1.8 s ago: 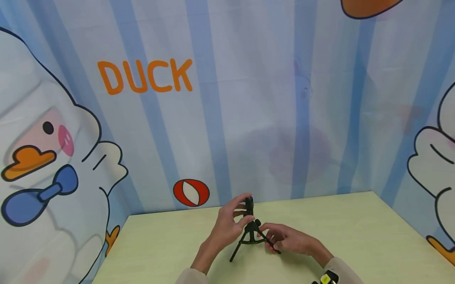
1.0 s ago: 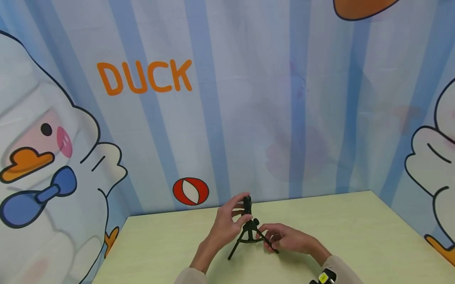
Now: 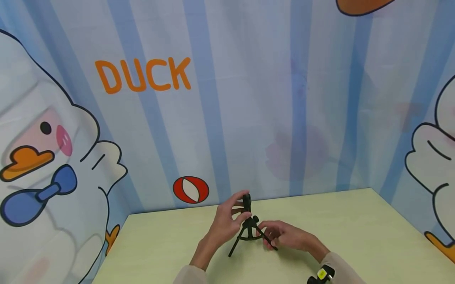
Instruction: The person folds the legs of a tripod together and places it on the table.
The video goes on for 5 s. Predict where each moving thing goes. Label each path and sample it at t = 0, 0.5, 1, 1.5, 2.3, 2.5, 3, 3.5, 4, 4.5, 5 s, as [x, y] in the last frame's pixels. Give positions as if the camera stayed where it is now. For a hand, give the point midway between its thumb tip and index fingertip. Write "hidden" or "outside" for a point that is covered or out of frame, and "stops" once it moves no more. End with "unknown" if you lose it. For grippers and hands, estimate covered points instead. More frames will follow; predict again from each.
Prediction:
right hand: [261, 231] [261, 230] [259, 228] [259, 228] [258, 227] [258, 226] [257, 226] [256, 225] [254, 224] stops

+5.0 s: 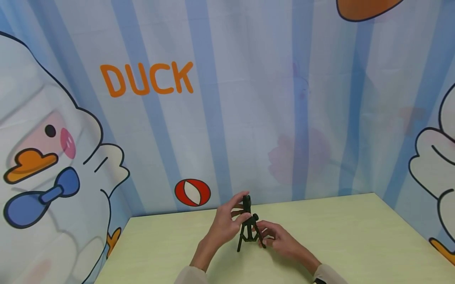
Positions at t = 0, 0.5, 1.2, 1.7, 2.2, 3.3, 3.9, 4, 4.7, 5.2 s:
right hand: [254, 227] [254, 229] [251, 236] [250, 236] [250, 236] [250, 235] [250, 235] [250, 235] [250, 235] [257, 221]

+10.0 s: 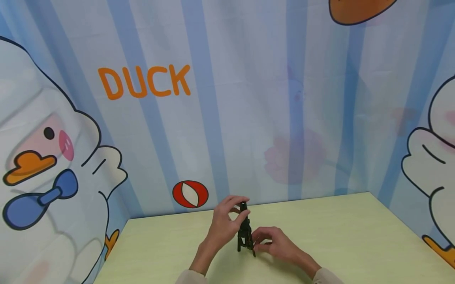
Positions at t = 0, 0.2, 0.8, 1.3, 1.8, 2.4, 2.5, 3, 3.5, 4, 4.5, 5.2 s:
right hand: [249, 236] [251, 231] [250, 226] [249, 231] [249, 235] [248, 236] [248, 236] [251, 231] [250, 232] [250, 234] [250, 235] [247, 237]

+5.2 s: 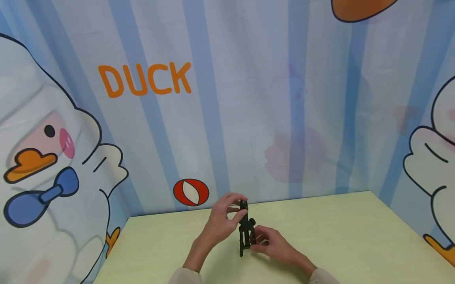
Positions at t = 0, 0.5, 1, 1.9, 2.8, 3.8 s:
small black tripod: [246, 226] [246, 226] [245, 226] [245, 226] [248, 237] [248, 237]
left hand: [246, 201] [246, 202] [241, 202] [224, 214] [227, 232] [228, 231]
right hand: [247, 235] [244, 234] [246, 235] [260, 225] [267, 226] [266, 227]

